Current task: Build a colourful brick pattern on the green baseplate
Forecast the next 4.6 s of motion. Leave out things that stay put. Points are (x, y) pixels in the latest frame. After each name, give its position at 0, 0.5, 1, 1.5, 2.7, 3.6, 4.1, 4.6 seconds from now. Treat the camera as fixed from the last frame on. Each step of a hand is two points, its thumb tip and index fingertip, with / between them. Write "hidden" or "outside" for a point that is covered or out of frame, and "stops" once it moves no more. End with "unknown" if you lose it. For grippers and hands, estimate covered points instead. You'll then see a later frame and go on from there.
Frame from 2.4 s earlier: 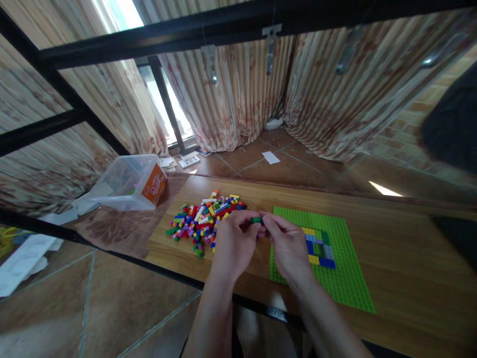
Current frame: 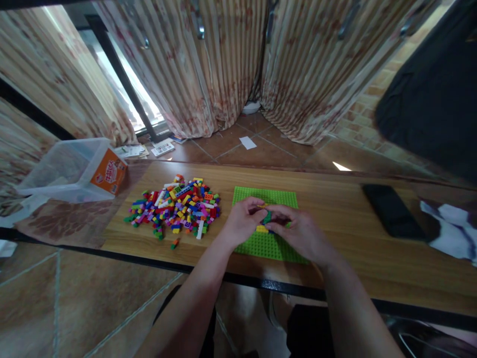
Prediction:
left hand: (267, 212)/(267, 207) (262, 216)/(267, 227) (266, 222)/(269, 236) (267, 222)/(265, 237) (267, 220)/(267, 224) (222, 189)/(227, 197) (156, 180)/(163, 182) (128, 185)/(134, 185)
right hand: (268, 223)/(261, 211) (273, 225)/(268, 214) (272, 226)/(268, 214) (274, 224)/(270, 212) (276, 216)/(275, 217) (286, 201)/(286, 204) (256, 203)/(256, 206) (197, 238)/(198, 237)

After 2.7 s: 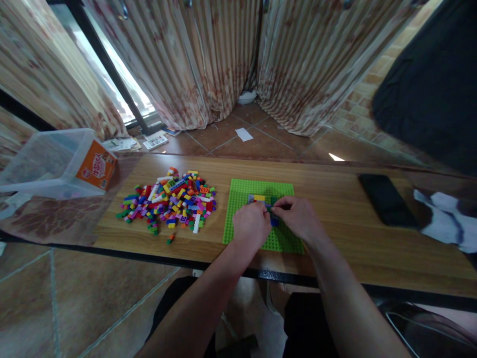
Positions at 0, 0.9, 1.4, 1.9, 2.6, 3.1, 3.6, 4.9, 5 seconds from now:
left hand: (264, 212)/(264, 216) (218, 181)/(223, 190) (147, 173)/(154, 175) (115, 179)/(123, 179) (107, 188)/(113, 187) (152, 204)/(158, 198) (158, 204)/(163, 201) (206, 204)/(204, 210) (208, 205)/(206, 211)
right hand: (274, 208)/(272, 209) (283, 193)/(283, 196) (253, 195)/(253, 198) (193, 233)/(194, 231) (177, 232)/(174, 233) (177, 229)/(173, 230) (179, 227)/(175, 228) (198, 199)/(200, 191) (199, 200)/(201, 192)

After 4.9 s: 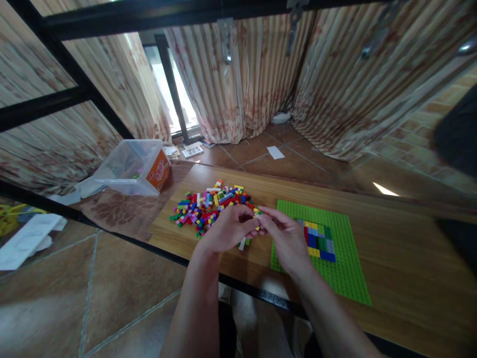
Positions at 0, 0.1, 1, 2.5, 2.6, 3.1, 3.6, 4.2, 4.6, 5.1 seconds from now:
long yellow brick: (257, 212) (258, 213) (250, 216) (258, 219) (261, 220) (298, 219) (321, 236) (318, 238) (273, 238) (270, 236)
narrow white brick: hidden hidden (250, 223) (258, 226) (257, 225) (254, 222) (257, 221) (257, 217) (256, 232) (259, 226)
left hand: (264, 223)/(261, 229) (265, 224)/(262, 230) (253, 218)/(250, 223) (258, 224)/(256, 234) (261, 226)/(259, 236) (257, 225)/(263, 228) (259, 225)/(263, 223) (258, 224)/(263, 220) (253, 237)/(260, 234) (254, 226)/(263, 225)
right hand: (259, 217)/(258, 209) (259, 218)/(259, 210) (260, 233)/(254, 221) (264, 220)/(258, 214) (263, 220)/(258, 217) (306, 220)/(302, 219) (328, 240)/(326, 242) (321, 242)/(314, 232) (277, 244)/(267, 236) (270, 237)/(266, 229)

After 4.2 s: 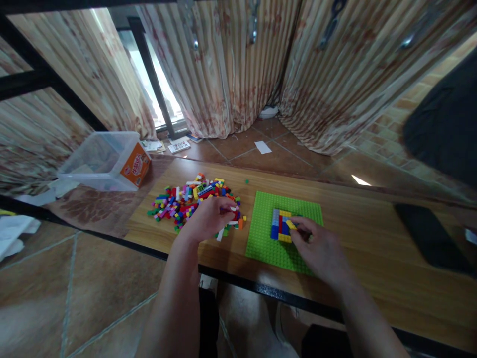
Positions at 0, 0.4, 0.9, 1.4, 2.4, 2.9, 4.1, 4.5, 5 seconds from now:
long yellow brick: (291, 226) (249, 228) (246, 226) stops
narrow white brick: (233, 209) (233, 223) (236, 217) (251, 213) (277, 210) (293, 230) (290, 228) stops
left hand: (234, 215)/(239, 212) (230, 228)/(237, 225) (231, 218)/(240, 216) (251, 217)/(257, 215) (238, 216)/(247, 215) (235, 219)/(245, 223) (241, 212)/(248, 214) stops
right hand: (292, 229)/(288, 220) (252, 233)/(244, 226) (245, 227)/(242, 220) (255, 213)/(253, 214) (281, 211)/(276, 207) (299, 228)/(291, 229) (291, 234)/(288, 223) (289, 231)/(286, 225) (289, 230)/(284, 225)

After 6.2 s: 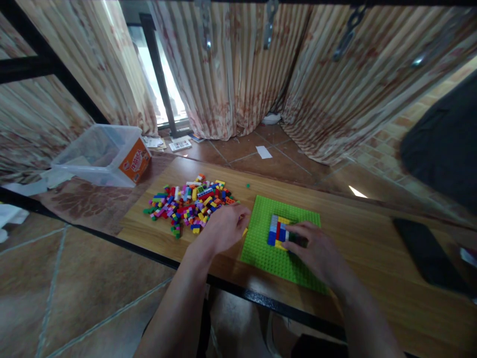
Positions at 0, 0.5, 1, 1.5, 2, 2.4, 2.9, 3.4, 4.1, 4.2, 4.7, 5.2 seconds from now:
light blue brick: hidden hidden hidden hidden hidden hidden hidden hidden (238, 216) (244, 219) (255, 222) (244, 229)
small lime green brick: hidden hidden hidden hidden hidden hidden hidden hidden (240, 211) (246, 214) (259, 215) (260, 213)
teal green brick: hidden hidden hidden hidden hidden hidden hidden hidden (232, 204) (242, 207) hidden hidden
small white and green brick piece: hidden hidden hidden hidden hidden hidden hidden hidden (245, 204) (251, 208) (259, 209) (260, 206)
left hand: (245, 220)/(251, 225) (241, 218)/(247, 226) (241, 217)/(247, 224) (243, 217)/(250, 221) (213, 194)/(220, 194) (158, 178)/(163, 175) (145, 181)/(151, 178) (160, 182)/(165, 182) (242, 208)/(242, 203) (248, 210)/(247, 206) (259, 213)/(259, 205) (264, 209)/(263, 210)
right hand: (284, 241)/(281, 230) (291, 234)/(287, 236) (290, 235)/(285, 237) (291, 235)/(284, 237) (287, 222)/(280, 227) (243, 189)/(236, 185) (227, 191)/(222, 189) (196, 185)/(195, 186) (244, 210)/(244, 201) (250, 208)/(248, 203) (263, 203)/(256, 204) (264, 203)/(259, 201)

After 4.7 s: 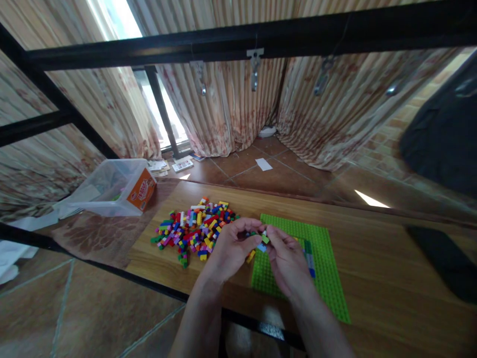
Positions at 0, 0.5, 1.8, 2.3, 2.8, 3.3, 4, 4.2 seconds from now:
light blue brick: (262, 247) (251, 256) hidden hidden hidden (229, 237) (245, 230) (249, 229)
small lime green brick: (265, 239) (266, 237) (260, 237) (234, 227) (230, 222) (225, 217) (215, 221) hidden
left hand: (265, 238)/(264, 228) (269, 233)/(269, 232) (263, 245)/(271, 238) (240, 233)/(243, 228) (228, 230)/(230, 225) (232, 219)/(232, 221) (226, 224)/(223, 216) (236, 219)/(236, 234)
right hand: (268, 226)/(261, 227) (269, 226)/(264, 224) (265, 225)/(260, 226) (270, 222)/(262, 222) (260, 219)/(250, 219) (234, 242)/(235, 229) (249, 234)/(249, 228) (251, 235)/(249, 230)

